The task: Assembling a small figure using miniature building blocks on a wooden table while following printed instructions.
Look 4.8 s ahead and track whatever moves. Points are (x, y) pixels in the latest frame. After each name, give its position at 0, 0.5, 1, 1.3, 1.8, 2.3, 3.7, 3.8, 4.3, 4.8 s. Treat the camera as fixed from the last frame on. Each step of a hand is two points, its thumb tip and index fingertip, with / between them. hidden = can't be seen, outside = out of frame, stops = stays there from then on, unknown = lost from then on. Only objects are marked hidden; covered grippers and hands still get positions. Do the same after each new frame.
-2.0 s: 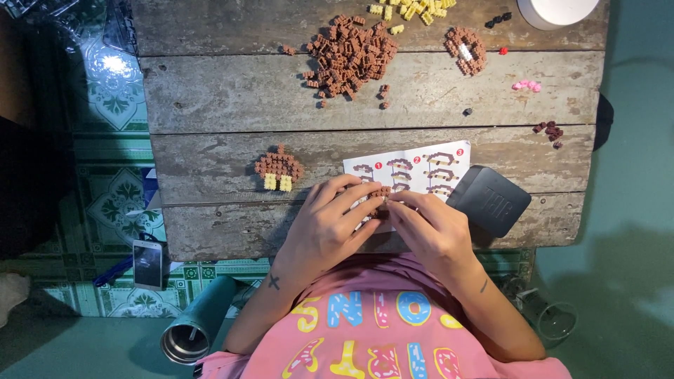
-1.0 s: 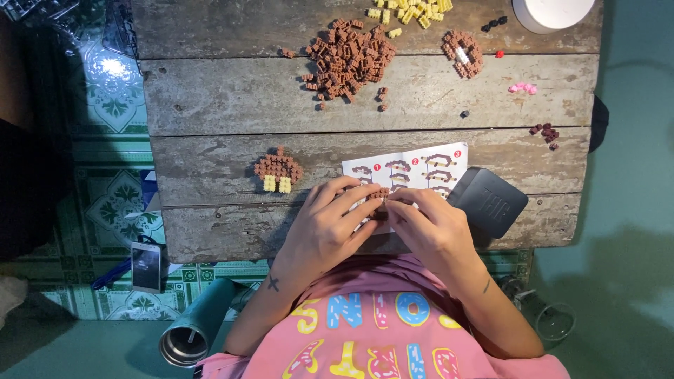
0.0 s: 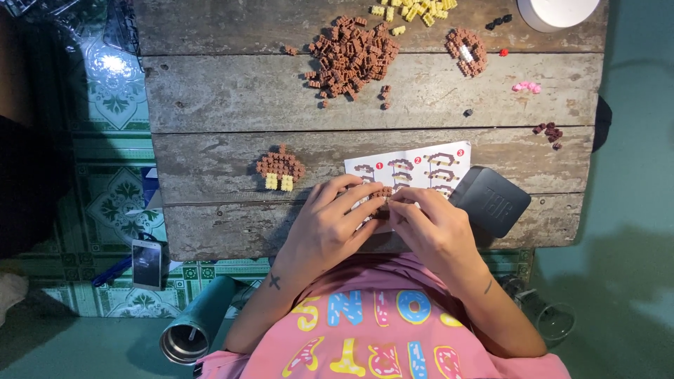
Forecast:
brown block ring with white and yellow bricks: (381, 196) (381, 196) (381, 196) (382, 196) (390, 192) (381, 191) (406, 191) (405, 189) (418, 167) (416, 167)
brown block ring with white stripe: (465, 52) (465, 52) (465, 52) (465, 52) (465, 52) (442, 91) (393, 172) (389, 172) (376, 194) (375, 194)
printed instruction sheet: (409, 184) (409, 184) (409, 184) (409, 184) (409, 184) (409, 184) (418, 194) (417, 185) stops
left hand: (380, 215)/(388, 195) (379, 214)/(388, 197) (382, 215)/(387, 196) (380, 213)/(385, 197) (369, 207)/(386, 194) (368, 204)/(373, 188) (379, 181)/(387, 163) (374, 183)/(381, 164) (364, 205)/(369, 190) (363, 203)/(365, 188)
right hand: (398, 208)/(393, 204) (398, 207)/(391, 206) (395, 207)/(391, 205) (397, 204)/(391, 202) (446, 138)/(456, 125) (452, 103)/(455, 87) (431, 202)/(426, 198) (425, 197)/(421, 193) (428, 184)/(428, 173) (428, 184)/(428, 172)

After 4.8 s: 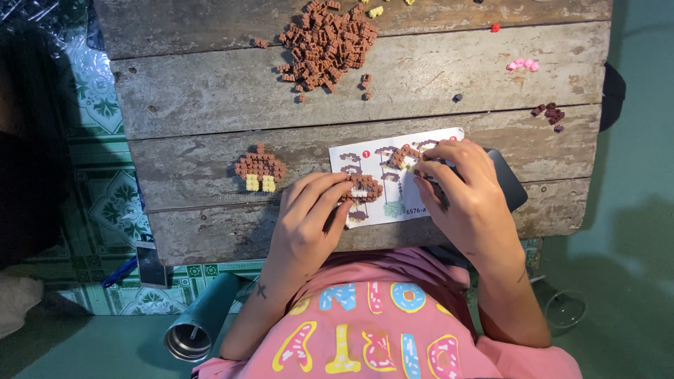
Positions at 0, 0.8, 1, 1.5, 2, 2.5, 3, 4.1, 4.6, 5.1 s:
brown block ring with white and yellow bricks: (406, 159) (405, 166) (373, 194) (362, 189) (364, 189) (366, 186) (368, 194) (374, 203) (377, 194) (376, 193)
brown block ring with white stripe: (361, 189) (362, 192) (354, 192) (360, 199) (362, 198) (364, 196) (367, 203) (373, 211) (377, 204) (377, 201)
left hand: (353, 199)/(353, 183) (355, 202)/(354, 181) (351, 202)/(353, 176) (358, 206)/(359, 183) (362, 200)/(359, 184) (363, 199)/(358, 181) (369, 213)/(366, 180) (373, 211)/(376, 194) (380, 215)/(375, 175) (355, 220)/(342, 183)
right hand: (421, 176)/(419, 164) (416, 178)/(417, 167) (392, 204)/(386, 195) (379, 202)/(374, 193) (382, 202)/(373, 193) (380, 198)/(369, 189) (388, 206)/(389, 199) (381, 210)/(381, 195) (389, 201)/(392, 169) (381, 206)/(383, 180)

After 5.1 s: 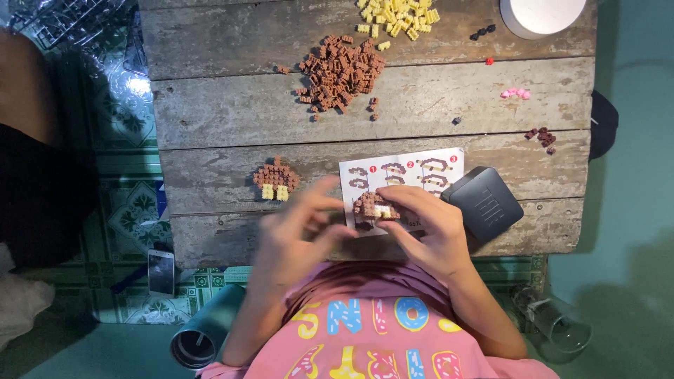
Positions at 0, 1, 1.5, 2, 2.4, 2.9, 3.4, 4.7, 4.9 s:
brown block section with two yellow legs: (275, 179) (364, 197) (359, 195) (359, 196) (358, 197) (357, 195) (359, 197) (380, 221) (376, 214)
left hand: (355, 230)/(343, 196) (361, 214)/(356, 182) (346, 203)/(352, 183) (346, 206)/(352, 187) (359, 212)/(354, 183) (355, 206)/(352, 182) (363, 209)/(354, 186) (373, 231)/(374, 195) (370, 225)/(365, 189)
right hand: (380, 218)/(382, 194) (390, 207)/(389, 190) (376, 205)/(376, 185) (386, 204)/(374, 186) (380, 206)/(371, 187) (381, 204)/(372, 185) (384, 204)/(371, 197) (382, 232)/(392, 201) (383, 237)/(400, 187)

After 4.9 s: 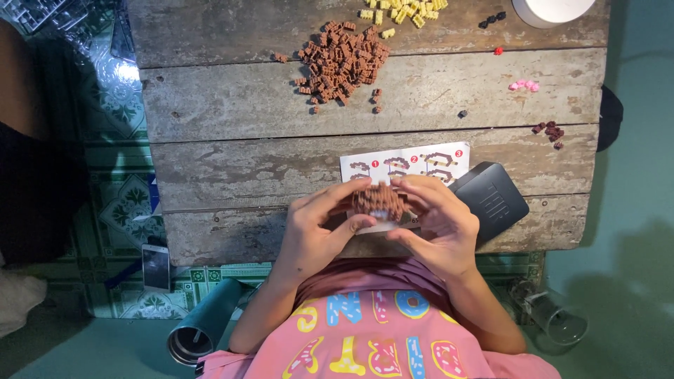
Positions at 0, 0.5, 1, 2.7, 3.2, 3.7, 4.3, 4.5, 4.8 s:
brown block ring with white stripe: (379, 200) (387, 200) (365, 179) (278, 159) (278, 159) hidden hidden hidden hidden
brown block section with two yellow legs: (379, 207) (385, 213) (367, 190) (283, 160) stops
black JBL speaker: (490, 202) (490, 202) (486, 200) (458, 215) stops
small yellow brick: (388, 34) (388, 34) (388, 34) (388, 34) (391, 32) (405, 87) (385, 96) stops
left hand: (373, 219)/(368, 182) (381, 231)/(378, 183) (368, 206)/(361, 175) unknown
right hand: (387, 231)/(404, 180) (403, 218)/(402, 185) (454, 201)/(468, 176) (421, 18)/(418, 6) (404, 33)/(396, 25) (407, 99)/(398, 89) (398, 103)/(408, 91) (397, 102)/(404, 101) (398, 105)/(405, 107)

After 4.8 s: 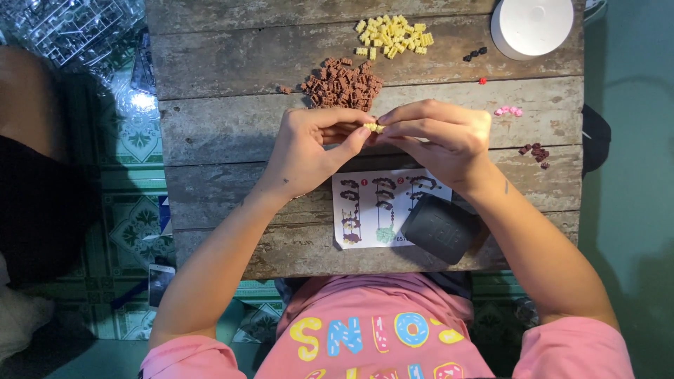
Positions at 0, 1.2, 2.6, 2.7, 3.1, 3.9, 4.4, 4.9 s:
small yellow brick: (371, 126) (370, 125) (361, 120) (366, 127) (385, 178) (384, 182) (382, 182) hidden
left hand: (365, 132)/(372, 121) (366, 131)/(371, 119) (354, 129)/(351, 113) (358, 135)/(366, 116) (376, 180)/(381, 176) (378, 185)/(375, 180) (375, 184)/(376, 182) (376, 179)/(377, 174)
right hand: (383, 132)/(388, 134) (381, 129)/(385, 129) (422, 62)/(416, 47) (422, 56)/(411, 38) (410, 46)/(409, 38) (397, 48)/(405, 44) (397, 65)/(401, 61) (410, 140)/(413, 135)

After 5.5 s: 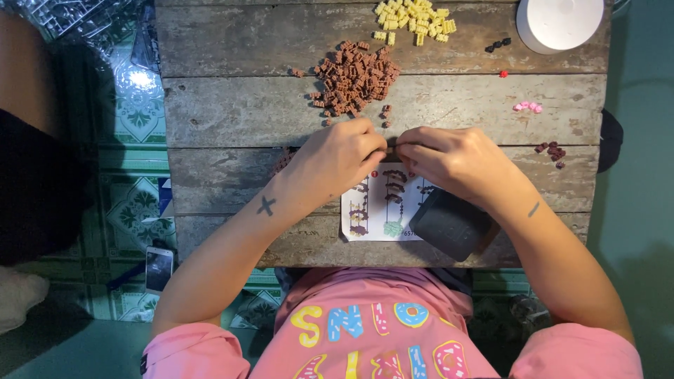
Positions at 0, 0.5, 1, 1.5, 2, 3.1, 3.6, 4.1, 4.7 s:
right hand: (410, 156)/(407, 152) (408, 152)/(404, 147) (409, 151)/(403, 147) (407, 151)/(402, 147) (405, 149)/(404, 148) (425, 146)/(417, 139) (411, 149)/(411, 143) (407, 148)/(407, 144) (409, 153)/(408, 148)

